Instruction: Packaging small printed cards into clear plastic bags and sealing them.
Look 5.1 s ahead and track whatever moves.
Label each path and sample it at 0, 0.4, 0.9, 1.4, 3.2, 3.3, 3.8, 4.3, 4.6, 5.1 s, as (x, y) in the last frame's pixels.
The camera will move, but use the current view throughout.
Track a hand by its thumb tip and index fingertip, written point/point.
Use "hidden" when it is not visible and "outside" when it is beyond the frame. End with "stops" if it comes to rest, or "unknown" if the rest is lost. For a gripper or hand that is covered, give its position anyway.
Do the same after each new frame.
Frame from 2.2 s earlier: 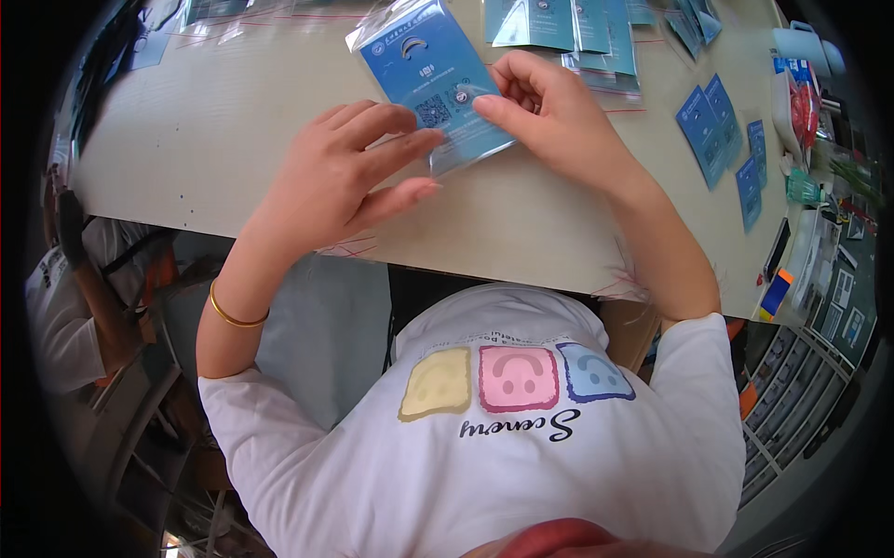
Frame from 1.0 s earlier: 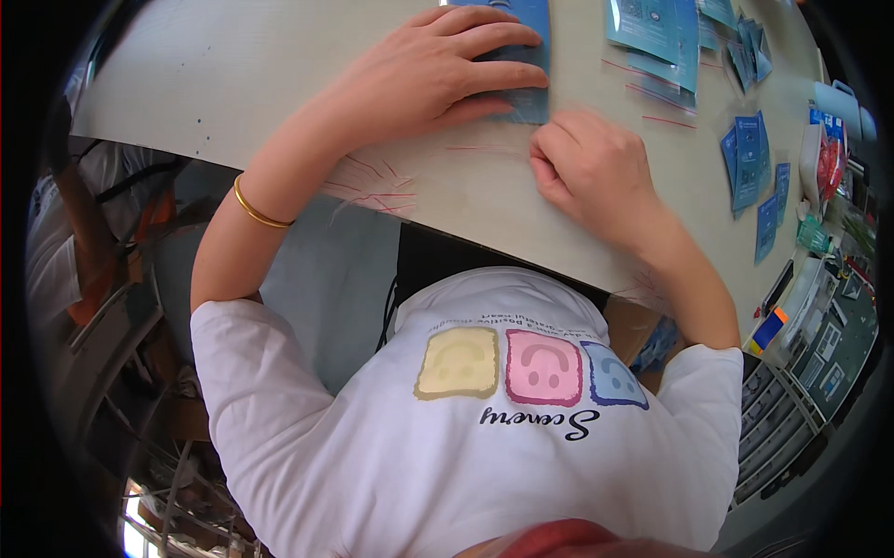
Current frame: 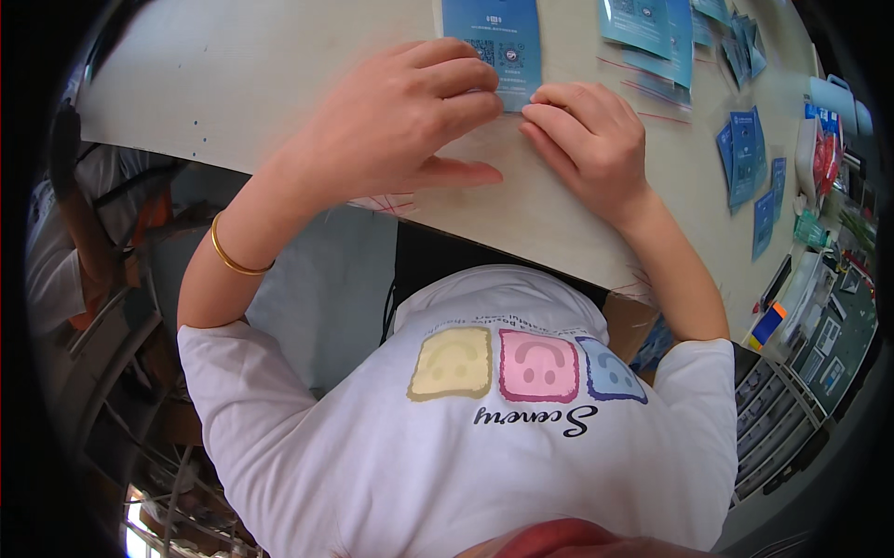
blue card in clear bag: (490, 35) (477, 38) (475, 45) (482, 51) (760, 163) stops
blue card in clear bag: (636, 18) (636, 18) (636, 18) (636, 18) (548, 19) (546, 20) (542, 31) stops
thin red adhesive backing strip: hidden hidden hidden hidden (532, 111) (531, 111) (398, 193) hidden hidden hidden
left hand: (471, 147)/(481, 109) (446, 138)/(447, 127) (423, 152)/(479, 109) (423, 161)/(481, 118) (515, 86)/(566, 66) (516, 87)/(568, 67) (528, 100)/(581, 74) (524, 96)/(578, 63) (493, 130)/(504, 101) (483, 107)/(488, 93)
right hand: (529, 127)/(536, 115) (539, 140)/(548, 123) (538, 121)/(550, 122) (545, 125)/(555, 126) (567, 118)/(572, 110) (564, 120)/(570, 111) (440, 202)/(451, 198) (570, 131)/(568, 115) (571, 118)/(570, 104) (569, 112)/(579, 107)

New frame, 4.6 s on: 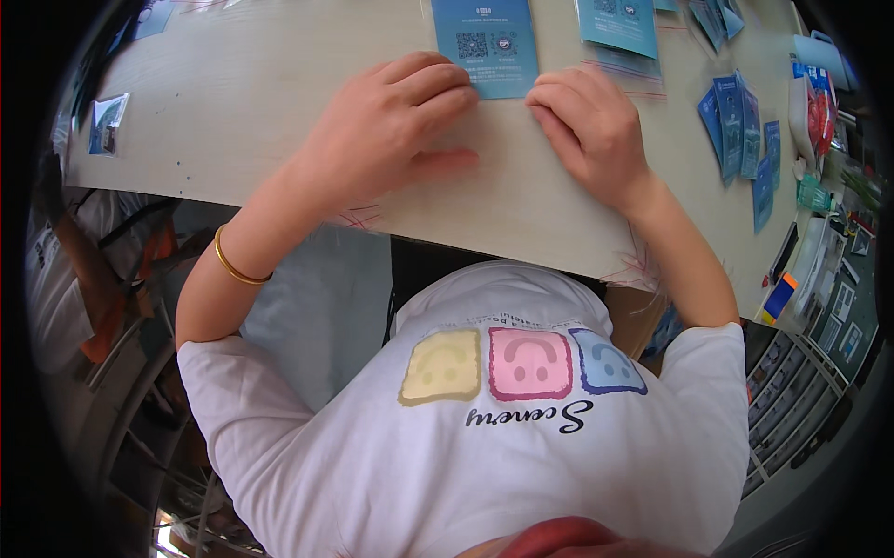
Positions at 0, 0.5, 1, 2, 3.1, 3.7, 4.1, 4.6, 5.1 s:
blue card in clear bag: (483, 28) (482, 23) (482, 26) (524, 42) (742, 134) stops
blue card in clear bag: (616, 17) (616, 17) (616, 17) (616, 17) (498, 36) (500, 38) (485, 40) (485, 49) (488, 53)
left hand: (456, 132)/(462, 102) (442, 111)/(444, 96) (433, 144)/(488, 95) (460, 126)/(498, 87) (486, 89)/(531, 61) (499, 105)/(543, 68) (477, 157)/(488, 106) (453, 138)/(445, 131) (437, 157)/(496, 120)
right hand: (536, 109)/(532, 94) (533, 103)/(543, 96) (530, 96)/(548, 100) (561, 70)/(561, 29) (523, 166)/(531, 160) (505, 154)/(508, 127) (546, 128)/(547, 113) (540, 141)/(546, 130) (541, 129)/(554, 130)

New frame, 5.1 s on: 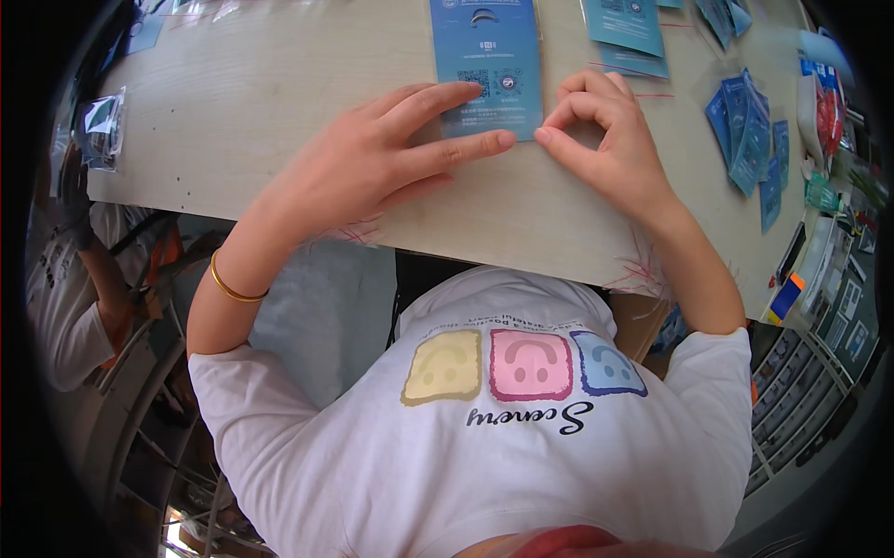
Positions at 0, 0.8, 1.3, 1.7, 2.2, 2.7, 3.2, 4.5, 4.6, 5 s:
blue card in clear bag: (486, 59) (488, 63) (489, 64) (749, 113) (754, 148) stops
blue card in clear bag: (623, 17) (623, 17) (623, 17) (634, 22) (507, 24) (497, 48) (487, 39) (492, 44) (496, 44) (488, 39)
thin red adhesive backing strip: hidden hidden hidden hidden (514, 129) (420, 240) hidden (382, 204) (367, 207) hidden
left hand: (437, 166)/(496, 130) (438, 179)/(496, 140) (437, 176)/(498, 140) (577, 48)/(628, 32) (488, 101)/(542, 77) (487, 121)/(544, 84) (480, 118)/(535, 81) stops
right hand: (544, 135)/(557, 135) (533, 140)/(559, 138) (541, 104)/(559, 98) (776, 142)/(781, 127) (578, 136)/(577, 119) (480, 255)/(485, 250) (472, 144)/(477, 133) (476, 209)/(435, 185) (448, 228)/(407, 204) (528, 163)/(525, 136)

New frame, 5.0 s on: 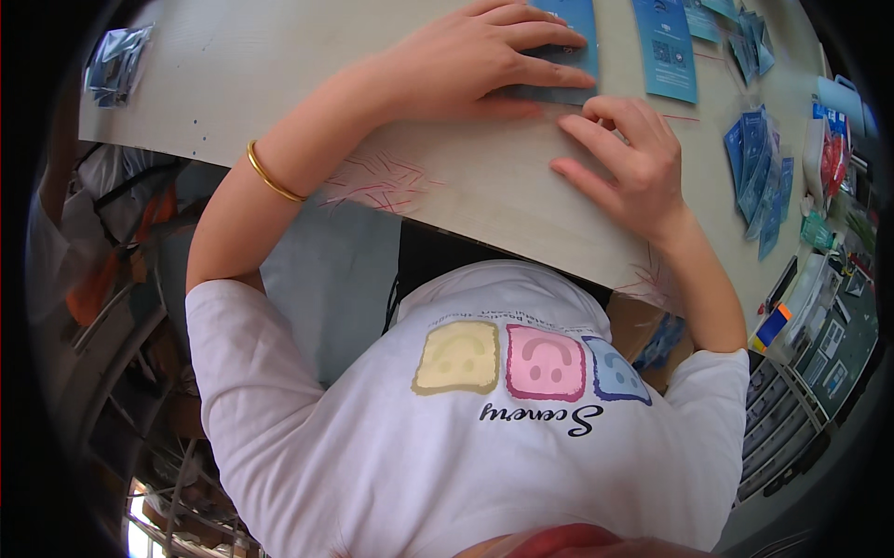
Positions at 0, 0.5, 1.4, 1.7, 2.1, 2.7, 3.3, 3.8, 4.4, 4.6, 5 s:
blue card in clear bag: (555, 35) (543, 37) (541, 42) (545, 45) (547, 46) (548, 47) (545, 43) (555, 41) (583, 66) stops
left hand: (532, 107)/(590, 81) (499, 127)/(503, 105) (467, 134)/(539, 117) (467, 138)/(541, 120) (470, 139)/(544, 124) (468, 140)/(540, 123) (466, 136)/(533, 118) (432, 118)/(493, 85) (456, 132)/(512, 109) stops
right hand: (563, 160)/(567, 132) (569, 145)/(572, 122) (577, 120)/(592, 125) (583, 124)/(595, 127) (589, 130)/(598, 131) (587, 129)/(599, 130) (608, 135)/(599, 108) (607, 145)/(578, 114) (594, 106)/(586, 108) (599, 122)/(582, 111) (604, 113)/(586, 103)

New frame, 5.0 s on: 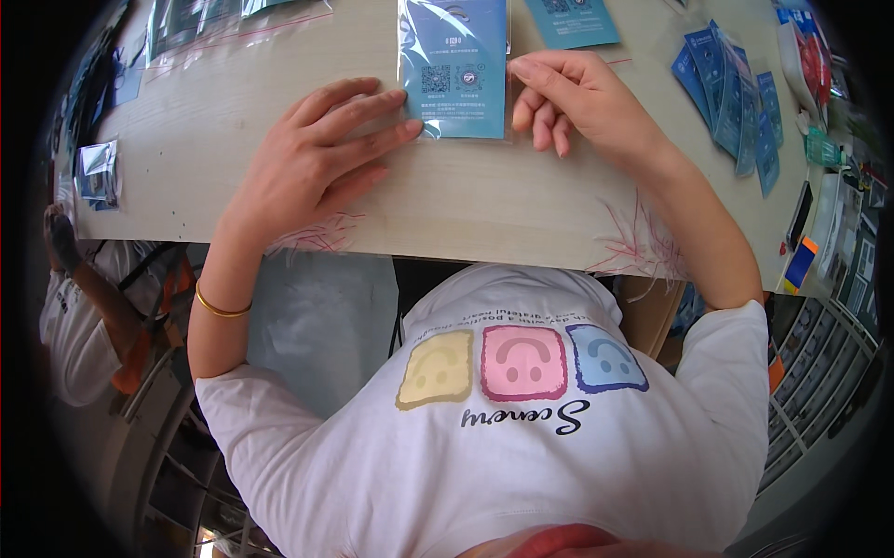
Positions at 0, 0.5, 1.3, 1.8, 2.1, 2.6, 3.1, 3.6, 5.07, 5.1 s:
blue card in clear bag: (454, 54) (737, 88) (748, 130) stops
blue card in clear bag: (571, 17) (578, 9) (428, 41) (440, 43) (427, 42) (403, 45) (406, 45) (413, 49) (467, 41) (476, 38)
thin red adhesive backing strip: hidden (594, 67) (453, 127) (332, 222) hidden hidden hidden hidden hidden hidden
left hand: (372, 163)/(418, 120) (555, 44)/(601, 19) (431, 113)/(476, 71) (440, 110)/(479, 67) (426, 112)/(465, 67) (401, 149)/(396, 133) (380, 142)/(397, 102) (383, 164)/(428, 117) (405, 82)/(423, 57) (426, 52)/(452, 23)
right hand: (504, 92)/(495, 87) (758, 125)/(750, 108) (501, 121)/(508, 116) (387, 213)/(379, 207) (498, 133)/(492, 117) (489, 135)/(484, 107) (485, 102)/(502, 97) (492, 102)/(510, 100) (495, 138)/(478, 109) (497, 135)/(484, 107)

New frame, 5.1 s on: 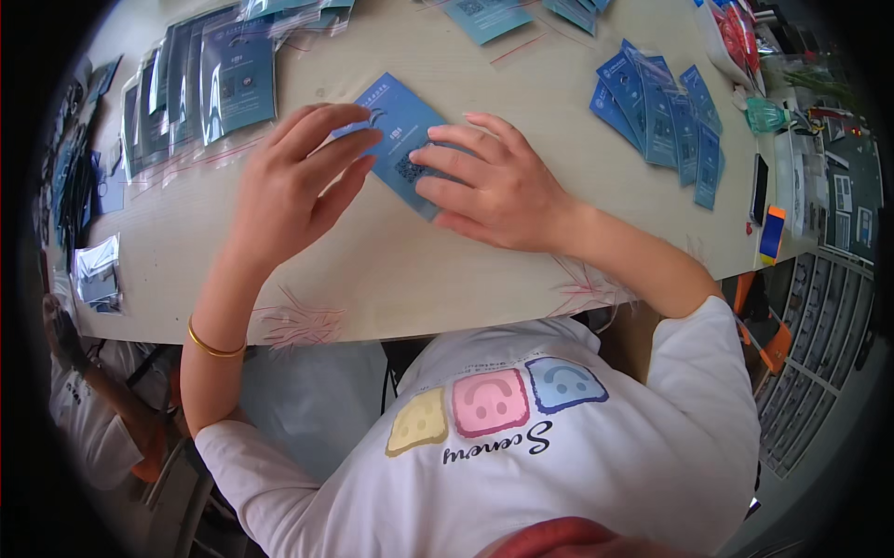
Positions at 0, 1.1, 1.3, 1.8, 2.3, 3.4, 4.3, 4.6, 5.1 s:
blue card in clear bag: (402, 142) (617, 101) stops
blue card in clear bag: (487, 15) (329, 156) (338, 157) (344, 159) (328, 152) (339, 154) (340, 156) (362, 140) (514, 97)
thin red adhesive backing strip: (515, 50) (394, 224) (377, 259) hidden hidden hidden hidden hidden hidden
left hand: (365, 160)/(381, 131) (373, 204)/(398, 150) (380, 202)/(400, 148) (386, 207)/(405, 147) (374, 246)/(370, 218) (359, 271)/(379, 212) (358, 270)/(375, 212) (338, 266)/(353, 222) (398, 179)/(409, 161)
right hand: (443, 217)/(425, 196) (434, 187)/(432, 177) (445, 271)/(442, 270) (400, 278)/(391, 266) (422, 204)/(412, 197) (430, 186)/(435, 182) (439, 170)/(433, 148) (449, 183)/(415, 162) (531, 153)/(516, 130)

